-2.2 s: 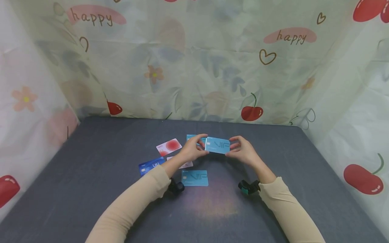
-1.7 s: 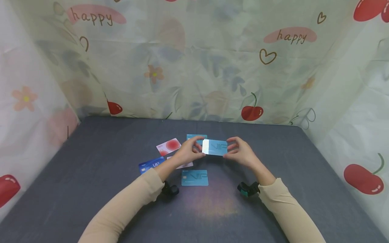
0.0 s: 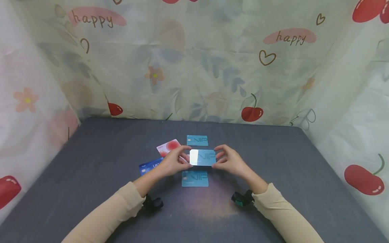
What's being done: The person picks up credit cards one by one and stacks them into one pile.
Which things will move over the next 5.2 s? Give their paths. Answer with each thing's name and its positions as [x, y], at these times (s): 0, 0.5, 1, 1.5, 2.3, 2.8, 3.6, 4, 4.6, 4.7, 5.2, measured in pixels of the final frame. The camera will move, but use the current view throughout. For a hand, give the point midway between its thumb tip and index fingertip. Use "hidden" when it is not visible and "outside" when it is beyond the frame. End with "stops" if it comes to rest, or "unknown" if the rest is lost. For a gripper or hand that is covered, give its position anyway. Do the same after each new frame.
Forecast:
teal VIP card: [202, 158] [199, 161] [197, 164] [195, 168] [195, 172] [195, 174] [195, 177] stops
left hand: [192, 156] [189, 159] [186, 162] [185, 165] [184, 170] [184, 172] [185, 175] stops
right hand: [213, 157] [210, 160] [208, 162] [206, 166] [205, 170] [205, 172] [206, 175] stops

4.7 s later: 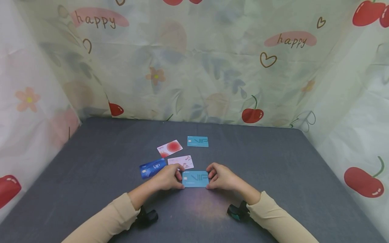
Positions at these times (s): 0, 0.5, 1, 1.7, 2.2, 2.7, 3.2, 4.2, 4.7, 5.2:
left hand: [185, 178] [185, 177] [185, 178] [185, 178] [186, 178] [183, 173] [174, 163] [170, 163] stops
right hand: [206, 177] [206, 177] [206, 178] [206, 178] [206, 178] [206, 172] [201, 161] [192, 158] stops

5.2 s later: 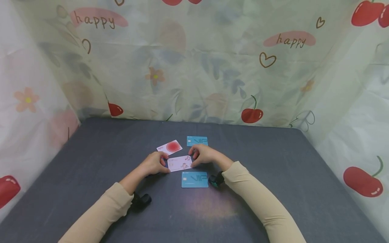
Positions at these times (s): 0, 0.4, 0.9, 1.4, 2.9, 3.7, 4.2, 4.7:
pale pink floral card: [180, 163] [180, 163] [180, 161] [182, 158] [185, 157] [189, 161] [191, 163] [192, 164]
left hand: [170, 163] [170, 163] [171, 160] [172, 157] [175, 156] [179, 160] [181, 162] [181, 164]
right hand: [191, 159] [191, 159] [191, 158] [192, 155] [196, 155] [201, 158] [202, 160] [203, 162]

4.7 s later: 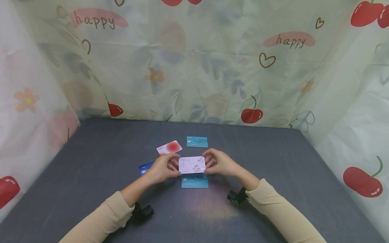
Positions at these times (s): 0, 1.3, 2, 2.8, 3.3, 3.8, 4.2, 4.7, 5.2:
pale pink floral card: [192, 165] [193, 171] [194, 173] [194, 177] stops
left hand: [181, 164] [183, 169] [183, 171] [184, 174] [185, 175] stops
right hand: [202, 163] [204, 168] [204, 171] [205, 174] [205, 175] stops

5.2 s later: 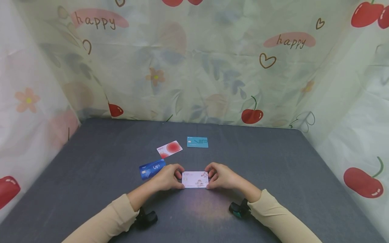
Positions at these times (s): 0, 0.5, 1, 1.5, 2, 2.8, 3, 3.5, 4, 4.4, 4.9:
left hand: [185, 177] [185, 177] [185, 177] [185, 177] [185, 177] [183, 172] [182, 168] [182, 158] [185, 150] [188, 145] [189, 142]
right hand: [205, 178] [205, 178] [205, 178] [205, 178] [205, 178] [206, 171] [207, 167] [209, 156] [209, 149] [208, 146] [207, 143]

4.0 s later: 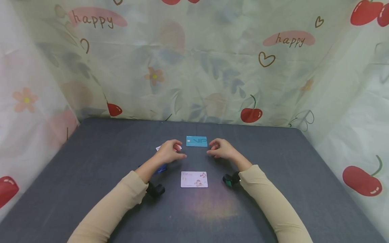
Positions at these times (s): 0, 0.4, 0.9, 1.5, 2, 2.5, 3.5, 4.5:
left hand: [184, 149] [188, 144] [188, 141] [188, 141] [189, 142] [191, 141] [188, 140] [189, 138]
right hand: [209, 148] [207, 145] [206, 142] [205, 141] [205, 141] [205, 141] [204, 140] [208, 139]

